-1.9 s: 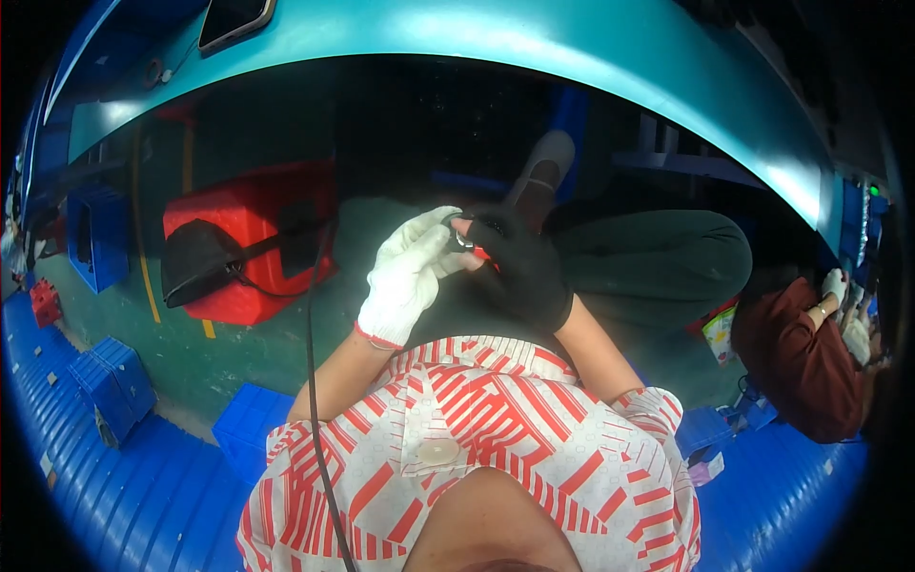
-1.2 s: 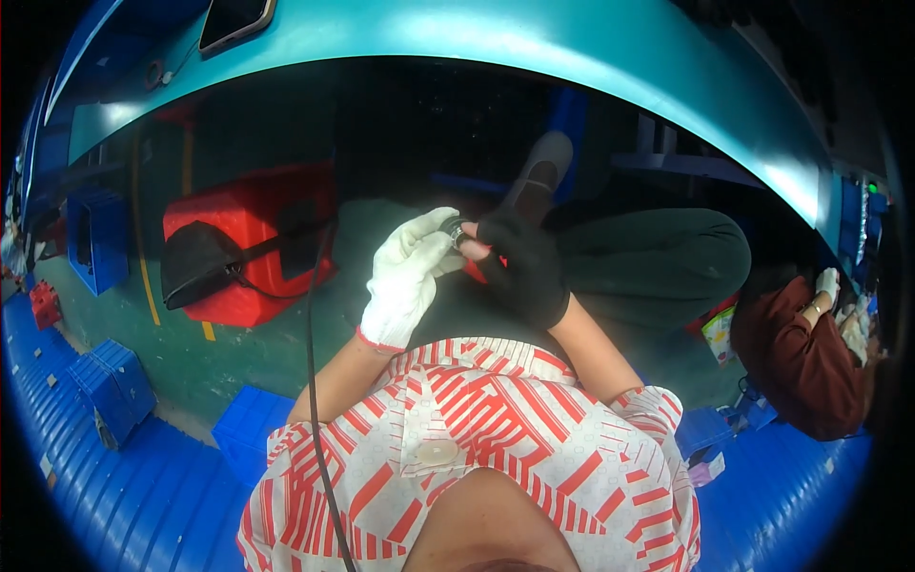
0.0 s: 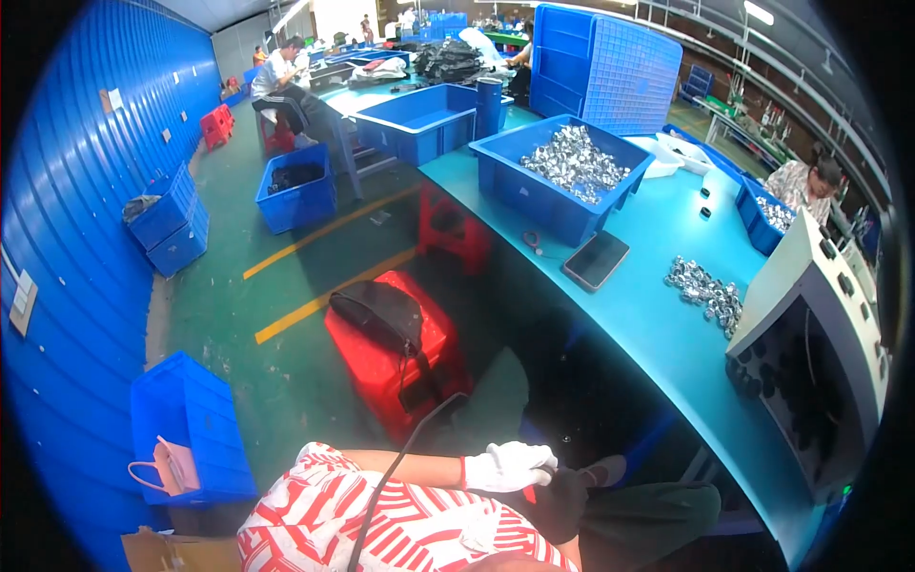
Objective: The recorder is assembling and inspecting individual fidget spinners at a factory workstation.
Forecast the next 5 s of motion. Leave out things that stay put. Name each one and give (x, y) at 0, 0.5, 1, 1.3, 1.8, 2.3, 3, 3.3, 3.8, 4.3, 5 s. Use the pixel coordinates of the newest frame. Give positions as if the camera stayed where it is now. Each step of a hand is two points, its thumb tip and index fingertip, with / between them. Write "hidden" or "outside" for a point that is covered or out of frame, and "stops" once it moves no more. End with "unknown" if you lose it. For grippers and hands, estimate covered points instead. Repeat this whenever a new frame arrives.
black rubber ring: hidden hidden hidden (568, 435) (562, 434) (569, 430) (564, 427) (557, 430) (548, 425) (549, 424) (566, 430)
left hand: (549, 478)/(553, 467) (550, 468)/(553, 458) (562, 438)/(561, 440) (564, 439)/(570, 435) (565, 441)/(568, 432) (571, 442)/(578, 426) (563, 422)/(567, 419) (557, 429)/(558, 428) (549, 423)/(546, 422) (544, 413)/(544, 418) (558, 424)/(561, 418)
right hand: (537, 483)/(548, 476) (541, 479)/(551, 468) (559, 452)/(571, 427) (567, 451)/(581, 428) (558, 453)/(574, 431) (565, 447)/(583, 428) (567, 440)/(565, 446) (554, 439)/(560, 435) (542, 438)/(554, 425) (553, 437)/(551, 433) (563, 440)/(571, 425)

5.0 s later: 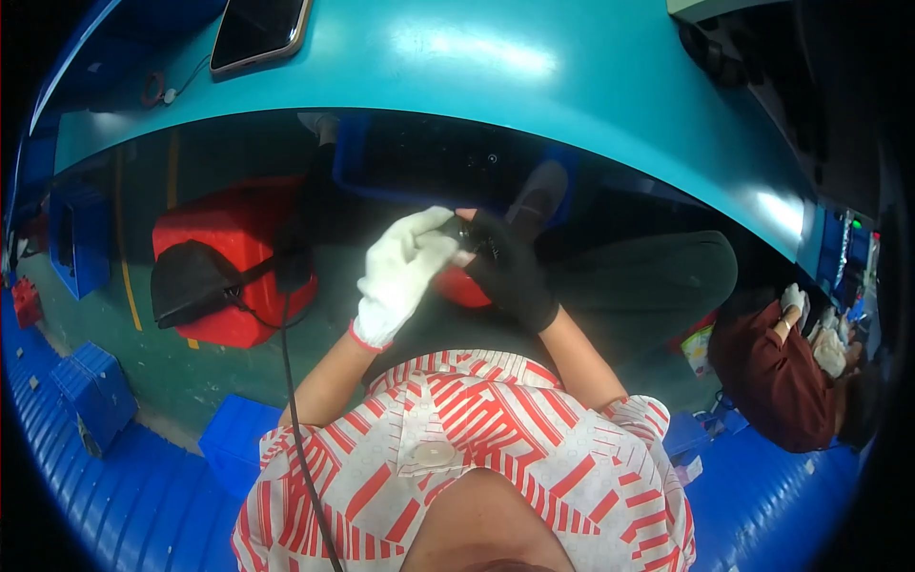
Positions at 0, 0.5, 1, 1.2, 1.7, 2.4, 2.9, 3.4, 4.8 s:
black rubber ring: hidden hidden (700, 38) (700, 38) (655, 141) (460, 246) (458, 242) (463, 245) (436, 229)
left hand: (439, 240)/(439, 214) (440, 250)/(439, 216) (417, 221)/(420, 201) (438, 220)/(444, 199) (459, 236)/(464, 209) (458, 275)/(445, 218) (443, 253)/(449, 213) (447, 259)/(448, 217) (426, 226)/(436, 197)
right hand: (464, 254)/(460, 217) (479, 235)/(448, 250) (502, 230)/(520, 223) (692, 104)/(707, 85) (666, 160)/(669, 114) (477, 262)/(465, 224) (474, 271)/(470, 237) (472, 273)/(481, 221) outside

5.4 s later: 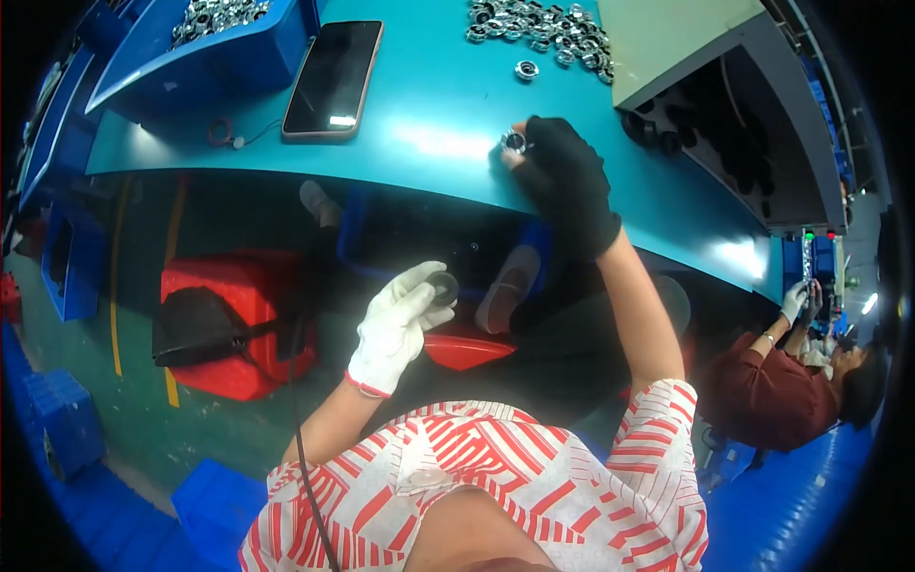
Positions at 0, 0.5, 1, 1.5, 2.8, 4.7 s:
black rubber ring: (440, 289) (439, 292) (446, 298) (442, 304) (444, 316) (443, 317)
chrome hub insert: (515, 142) (445, 296) (462, 297) (451, 306) hidden (443, 318)
left hand: (427, 284)/(436, 266) (430, 292)/(440, 275) (437, 298)/(444, 278) (445, 315)/(441, 287) (453, 317)/(451, 299) (439, 320)/(445, 299)
right hand: (512, 158)/(522, 134) (459, 312)/(452, 290) (466, 315)/(466, 290) (464, 324)/(460, 303) (460, 335)/(459, 309) (461, 325)/(451, 302)

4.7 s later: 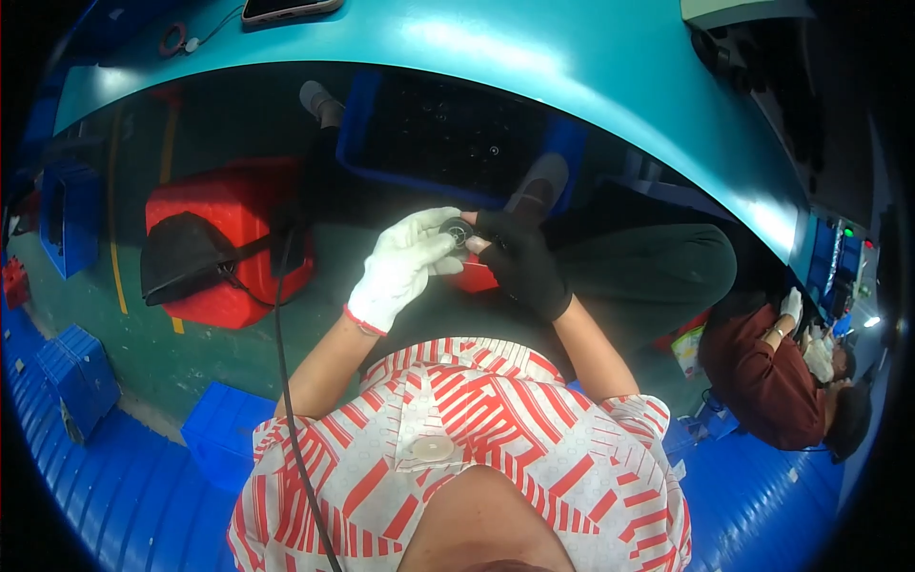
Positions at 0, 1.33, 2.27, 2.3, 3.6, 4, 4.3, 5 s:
right hand: (476, 246)/(466, 217) (471, 245)/(463, 212) (458, 263)/(458, 218) (457, 264)/(458, 218) (460, 262)/(464, 225) (456, 267)/(460, 226) (463, 251)/(465, 220) (470, 239)/(460, 223)

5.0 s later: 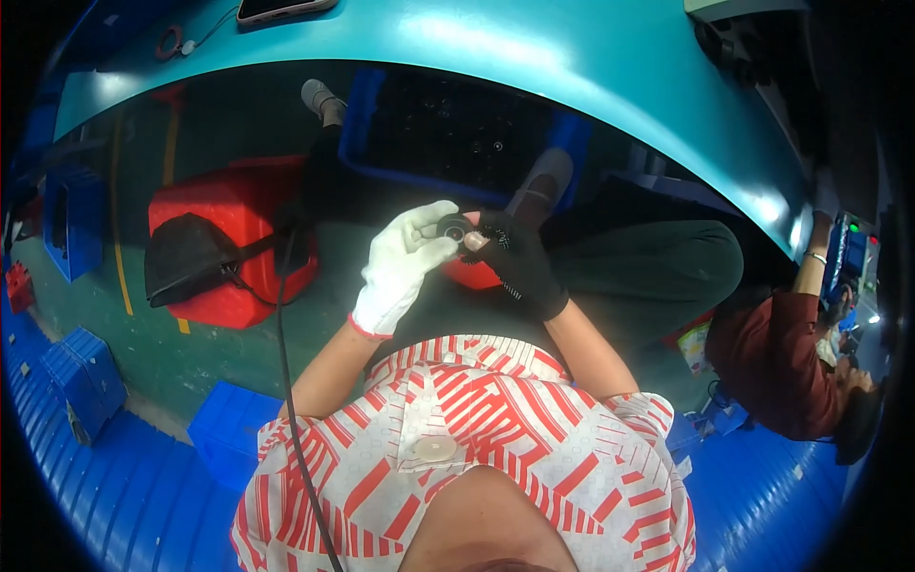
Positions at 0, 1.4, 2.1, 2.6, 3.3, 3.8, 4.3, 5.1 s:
black rubber ring: (455, 232) (457, 234) (456, 235) (477, 183) hidden hidden hidden hidden
chrome hub insert: (453, 235) (457, 236) (456, 235) (475, 182) hidden hidden hidden hidden
black rubber ring: hidden hidden hidden hidden (707, 45) (648, 122) (471, 219) (462, 220)
left hand: (450, 242)/(451, 207) (442, 233)/(452, 214) (444, 240)/(452, 205) (415, 216)/(424, 194) (443, 199)/(447, 185) (476, 211)/(481, 186) (458, 229)/(453, 188) (449, 228)/(460, 193)
right hand: (473, 237)/(462, 220) (469, 246)/(459, 220) (465, 259)/(465, 219) (473, 215)/(490, 186) (719, 70)/(735, 55) (644, 148)/(666, 97) (490, 242)/(481, 192) (484, 244)/(470, 217)

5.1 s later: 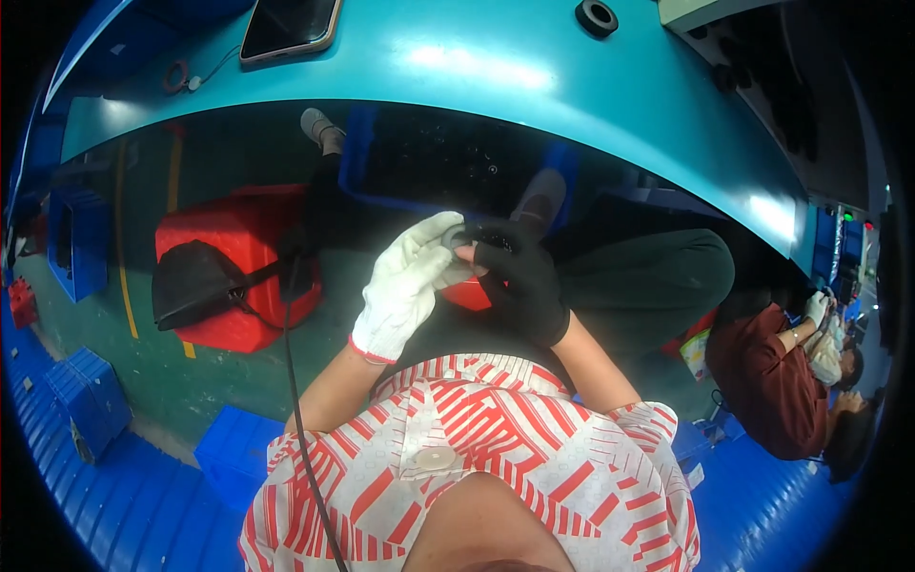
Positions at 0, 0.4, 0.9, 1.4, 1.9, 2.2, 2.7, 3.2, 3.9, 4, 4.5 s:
black rubber ring: (459, 243) (459, 247) (459, 248) (447, 243) (441, 223) (434, 223) (439, 215) (451, 216) (464, 218) (464, 224) (421, 239)
left hand: (447, 251)/(457, 217) (452, 256)/(454, 221) (450, 258)/(452, 221) (441, 254)/(439, 218) (431, 235)/(434, 199) (426, 227)/(430, 199) (425, 221)/(432, 192) (439, 220)/(450, 197) (451, 223)/(457, 197) (453, 231)/(458, 202) (400, 249)/(408, 216)
right hand: (481, 265)/(467, 240) (478, 265)/(478, 226) (475, 270)/(472, 228) (508, 249)/(498, 213) (600, 32)/(595, 6) (606, 20)/outside (581, 9)/outside (573, 15)/outside (562, 5)/outside (565, 2)/outside (573, 22)/outside

